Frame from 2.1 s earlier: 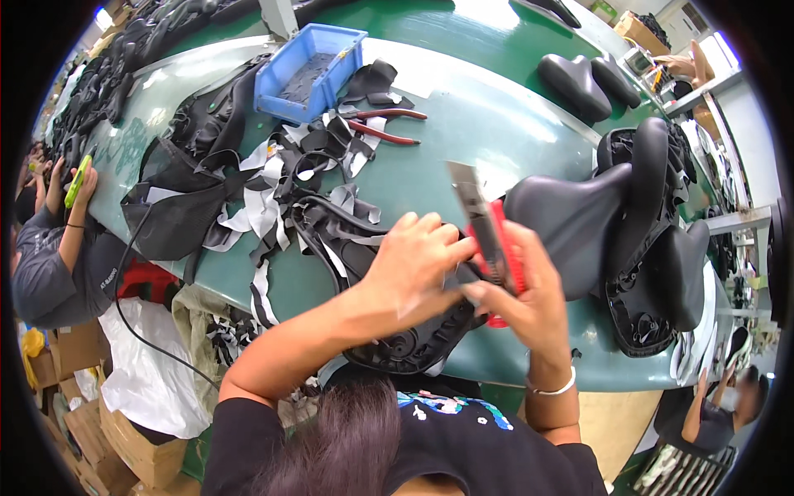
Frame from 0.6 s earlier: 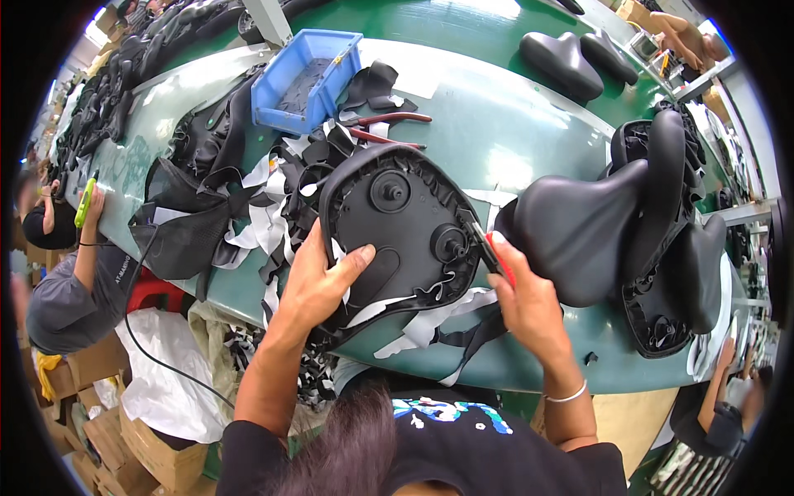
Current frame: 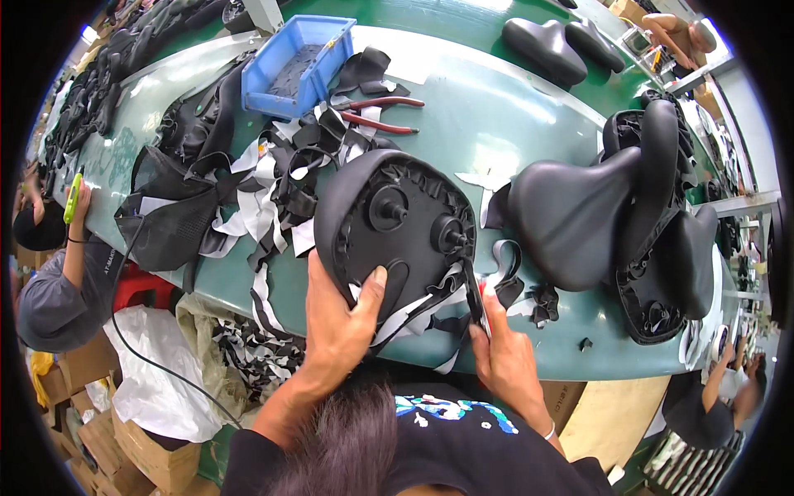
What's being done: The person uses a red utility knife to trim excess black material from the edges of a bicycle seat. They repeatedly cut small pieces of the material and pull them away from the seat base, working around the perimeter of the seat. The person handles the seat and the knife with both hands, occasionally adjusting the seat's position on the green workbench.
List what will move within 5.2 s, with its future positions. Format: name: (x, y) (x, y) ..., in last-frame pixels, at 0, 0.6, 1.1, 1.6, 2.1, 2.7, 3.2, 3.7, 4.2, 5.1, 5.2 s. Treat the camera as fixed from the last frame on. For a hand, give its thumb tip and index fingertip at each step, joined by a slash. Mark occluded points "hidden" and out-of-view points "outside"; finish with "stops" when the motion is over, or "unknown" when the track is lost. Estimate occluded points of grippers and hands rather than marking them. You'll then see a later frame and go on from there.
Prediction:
red utility knife: (479, 305) (496, 139) (563, 261) (518, 295) (521, 288) (558, 281) (514, 299) (575, 321) (607, 73) (550, 25) (558, 40)
black bicycle seat: (395, 242) (434, 277) (443, 289) (450, 284) (453, 279) (448, 277) (448, 279) (445, 266) (414, 106) outside outside
black bicycle seat with green dot: (545, 50) (545, 50) (545, 50) (545, 50) (545, 50) (545, 50) (545, 50) (545, 50) (545, 50) (487, 4) (449, 127)
smooth black bicycle seat: (595, 45) (595, 45) (595, 45) (595, 45) (595, 45) (595, 45) (595, 45) (595, 45) (595, 45) (530, 19) (526, 35)
left hand: (381, 270)/(347, 235) (418, 330)/(403, 358) (494, 234)/(478, 235) (477, 185)/(476, 205) (450, 158)/(438, 181) (506, 250)/(472, 229) (493, 203)/(484, 222) (321, 145)/(320, 146) (358, 64)/(371, 86) (509, 95)/(484, 73) (477, 230)/(471, 217)
right hand: (477, 332)/(489, 286) (480, 167)/(489, 134) (564, 282)/(573, 227) (529, 336)/(536, 283) (530, 316)/(532, 266) (554, 300)/(572, 255) (521, 331)/(528, 280) (543, 339)/(565, 310) (575, 75)/(584, 71) (538, 14)/(544, 16) (546, 32)/(550, 31)

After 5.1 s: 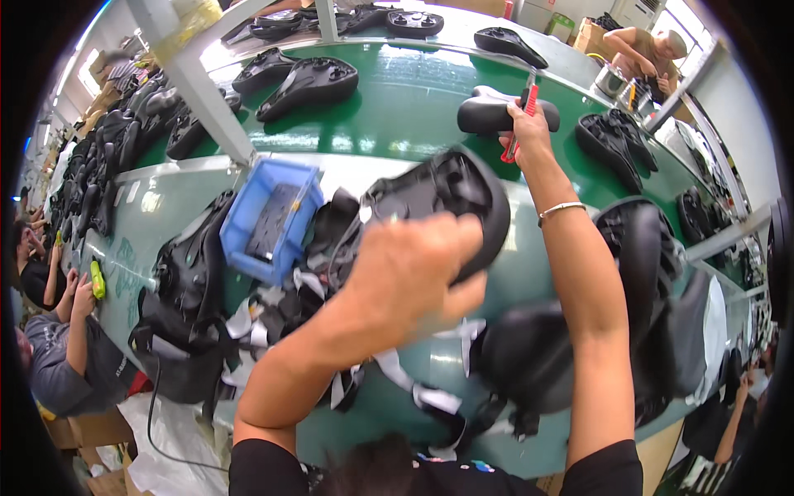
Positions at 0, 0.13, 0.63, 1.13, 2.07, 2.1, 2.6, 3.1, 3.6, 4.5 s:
red utility knife: (524, 114) (533, 144) (511, 396) (468, 406) (452, 413) (469, 409) (463, 422) (455, 432) (464, 416) (484, 425)
black bicycle seat with green dot: (434, 211) (410, 339) (409, 412) (376, 426) (374, 462) (377, 461) (371, 473) (366, 460) stops
smooth black bicycle seat: (502, 115) (498, 145) (501, 243) stops
left hand: (473, 277)/(445, 261) (449, 398)/(442, 391) (399, 357)/(391, 344) (365, 371)/(374, 344) (427, 399)/(413, 383) (425, 400)/(411, 387) (400, 396)/(411, 399) (269, 380)/(291, 401) (316, 331)/(335, 329) (415, 381)/(415, 393)
right hand: (510, 104)/(517, 102) (520, 138)/(524, 131) (498, 408)/(508, 382) (490, 431)/(471, 408) (447, 433)/(458, 388) (459, 430)/(467, 392) (480, 446)/(471, 418) (475, 451)/(467, 423) (484, 432)/(469, 407) (510, 442)/(490, 416)

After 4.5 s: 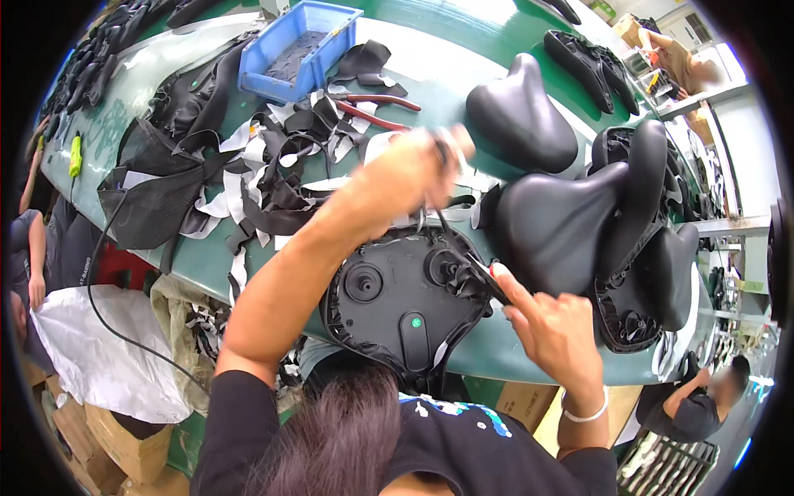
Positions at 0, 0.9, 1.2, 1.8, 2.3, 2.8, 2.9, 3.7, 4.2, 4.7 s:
red utility knife: (491, 283) (579, 26) (558, 55) (556, 145) (504, 252) (493, 322) (519, 293) (478, 270) (483, 250) (468, 226)
black bicycle seat with green dot: (577, 68) (577, 68) (558, 41) (453, 111) (417, 247) (388, 280) (385, 280) (391, 287) (395, 263) outside
left hand: (451, 168)/(446, 187) (431, 252)/(433, 244) (448, 180)/(442, 190) (367, 99)/(406, 116) (438, 177)/(421, 158) (355, 215)/(341, 200) (349, 220)/(334, 204) (441, 236)/(425, 243) (427, 199)/(429, 188) (351, 204)/(390, 225)
right hand: (515, 313)/(501, 269) (558, 25)/(565, 28) (543, 44)/(553, 48) (535, 152)/(536, 136) (520, 275)/(501, 237) (485, 342)/(503, 303) (496, 310)/(527, 271) (486, 301)/(488, 258) (491, 281)/(492, 234) (514, 232)/(478, 211)

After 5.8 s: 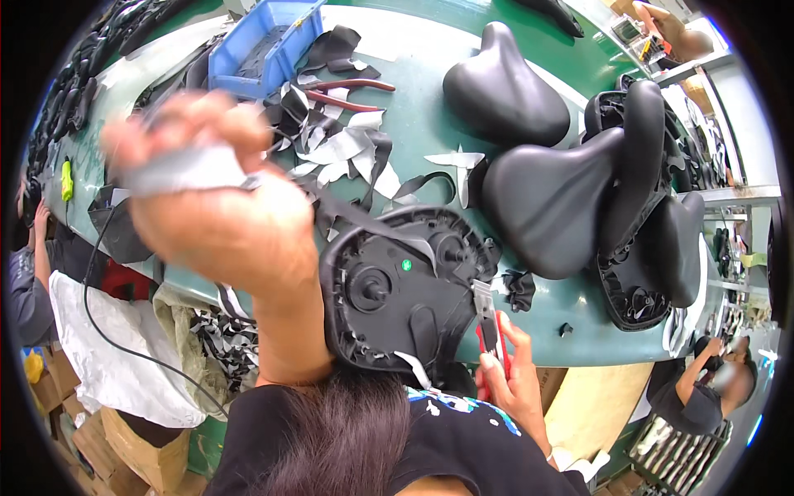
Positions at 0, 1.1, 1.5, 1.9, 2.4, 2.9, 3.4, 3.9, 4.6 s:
red utility knife: (491, 332) (527, 5) outside (530, 37) (490, 236) (471, 327) (514, 202) (460, 255) (460, 245)
black bicycle seat with green dot: (552, 15) (552, 15) outside outside (367, 220) (359, 255) (374, 271) (366, 279) outside
left hand: (128, 105)/(169, 131) (429, 125)/(423, 122) (428, 132)/(422, 127) (335, 54)/(376, 61) (392, 131)/(384, 128) (319, 175)/(314, 164) (345, 243)/(309, 197) (414, 200)/(405, 215) (318, 113)/(340, 122)
right hand: (478, 364)/(493, 320) outside outside (509, 38)/(508, 35) (513, 259)/(486, 219) (472, 338)/(485, 295) (483, 231)/(501, 187) (478, 293)/(470, 246) (488, 275)/(467, 230)

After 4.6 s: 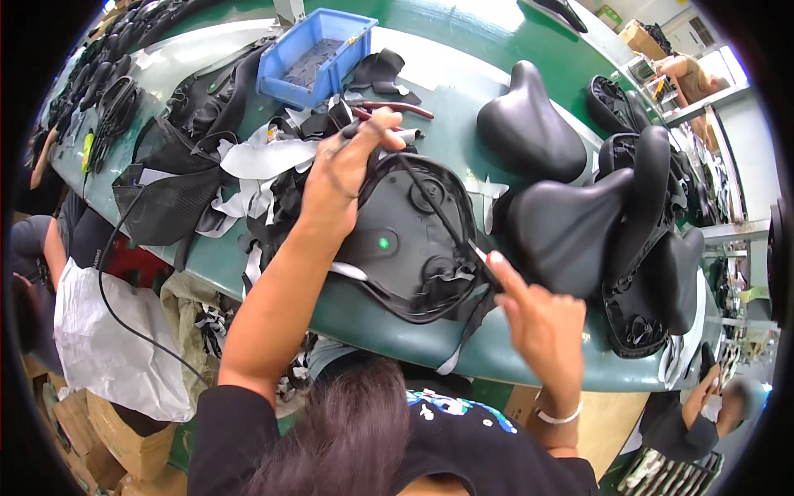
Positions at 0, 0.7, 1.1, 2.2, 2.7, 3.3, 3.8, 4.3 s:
red utility knife: (489, 268) (502, 270) (497, 302) (598, 110) (568, 204) (517, 256) (537, 302) (528, 231)
black bicycle seat with green dot: (609, 105) (609, 105) (609, 105) (602, 103) (464, 154) (427, 234) (402, 267) (411, 292)
left hand: (384, 130)/(400, 142) (404, 216)/(404, 195) (291, 75)/(312, 113) (464, 186)/(453, 174) (389, 106)/(432, 128) (456, 172)/(444, 168) (385, 208)/(361, 196) (403, 268)/(396, 225)
right hand: (510, 297)/(497, 255) (530, 298)/(508, 250) (505, 334)/(506, 284) (584, 99)/(592, 105) (541, 202)/(545, 191) (530, 284)/(511, 246) (496, 322)/(529, 282) (500, 262)/(517, 221)

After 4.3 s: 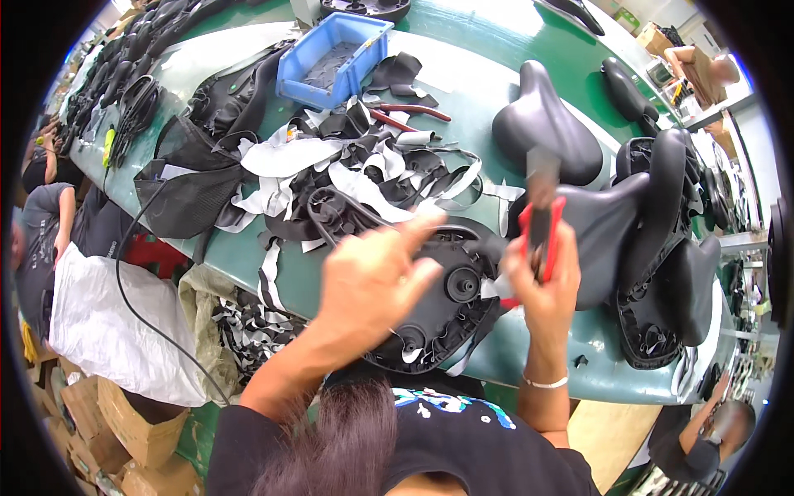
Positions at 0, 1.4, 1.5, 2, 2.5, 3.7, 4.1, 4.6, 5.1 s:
red utility knife: (540, 233) (497, 255) (493, 260) (503, 224) (514, 263) (508, 333) (535, 289) (484, 269) (494, 333)
black bicycle seat with green dot: (422, 291) (410, 274) (412, 270) (437, 280) (437, 280) (437, 280) (421, 307) (421, 308) (415, 315)
left hand: (415, 268)/(408, 225) (457, 210)/(449, 194) (474, 176)/(444, 180) (317, 236)/(386, 298) (413, 204)/(412, 189) (389, 61)/(378, 52) (446, 266)/(451, 251) (464, 285)/(429, 269) (293, 163)/(304, 171)
right hand: (511, 264)/(529, 223) (514, 291)/(506, 243) (503, 299)/(504, 250) (537, 231)/(497, 219) (542, 299)/(521, 252) (506, 358)/(521, 312) (539, 316)/(535, 265) (529, 307)/(491, 259) (502, 369)/(510, 316)

